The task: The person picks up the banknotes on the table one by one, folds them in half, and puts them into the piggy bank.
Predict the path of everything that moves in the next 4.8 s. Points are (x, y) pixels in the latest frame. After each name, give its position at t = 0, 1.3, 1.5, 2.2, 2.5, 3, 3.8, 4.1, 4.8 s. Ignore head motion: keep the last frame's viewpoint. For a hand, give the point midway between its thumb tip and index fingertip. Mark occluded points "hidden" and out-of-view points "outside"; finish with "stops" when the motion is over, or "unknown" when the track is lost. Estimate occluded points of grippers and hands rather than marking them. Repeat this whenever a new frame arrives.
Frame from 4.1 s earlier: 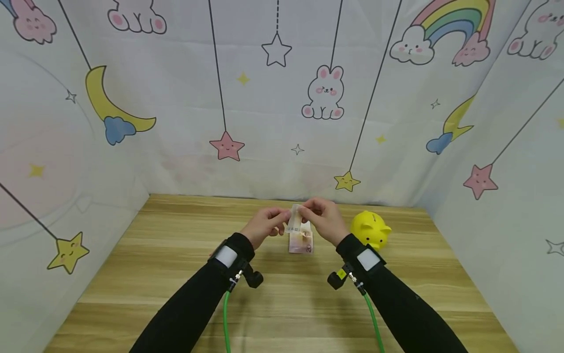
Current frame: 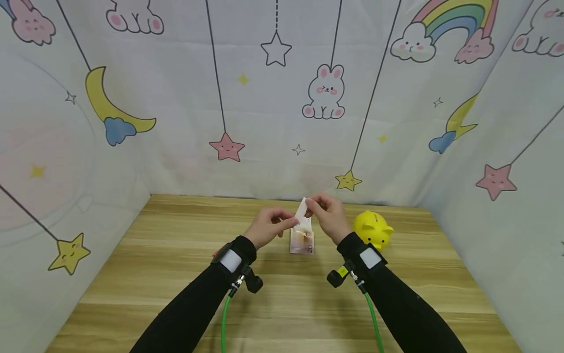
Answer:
pink banknote: (300, 210) (301, 211) (301, 211) (320, 211) (359, 204) (388, 203) (385, 208) (382, 210) (379, 213)
left hand: (292, 220) (293, 219) (293, 219) (312, 218) (336, 212) (359, 214) (363, 221) stops
right hand: (301, 203) (301, 206) (300, 207) (322, 205) (361, 198) (391, 197) (386, 201) (382, 200) (374, 208)

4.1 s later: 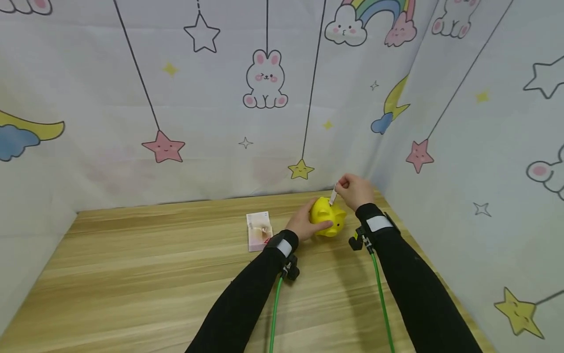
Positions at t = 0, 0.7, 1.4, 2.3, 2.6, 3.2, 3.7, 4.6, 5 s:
left hand: (319, 209) (319, 209) (319, 209) (320, 209) (319, 209) (319, 209) (296, 203) (239, 213) (242, 211)
right hand: (333, 187) (326, 195) (324, 199) (325, 199) (325, 200) (325, 199) (315, 190) (275, 216) (276, 229)

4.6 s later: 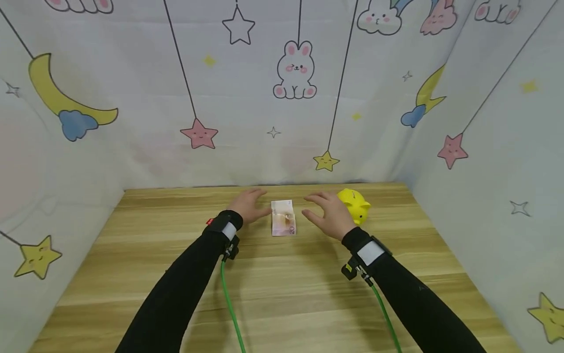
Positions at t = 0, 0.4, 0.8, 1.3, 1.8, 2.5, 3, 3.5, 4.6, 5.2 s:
pink banknote: (283, 218) (283, 218) (283, 218) (281, 218) (283, 218) (276, 193) (260, 188) (257, 187) (263, 186) (269, 180)
left hand: (265, 200) (267, 199) (269, 200) (270, 203) (269, 205) (259, 187) (248, 185) (244, 187) (254, 190) (269, 194)
right hand: (299, 205) (300, 217) (297, 231) (298, 234) (300, 234) (303, 210) (298, 191) (290, 188) (289, 186) (286, 181)

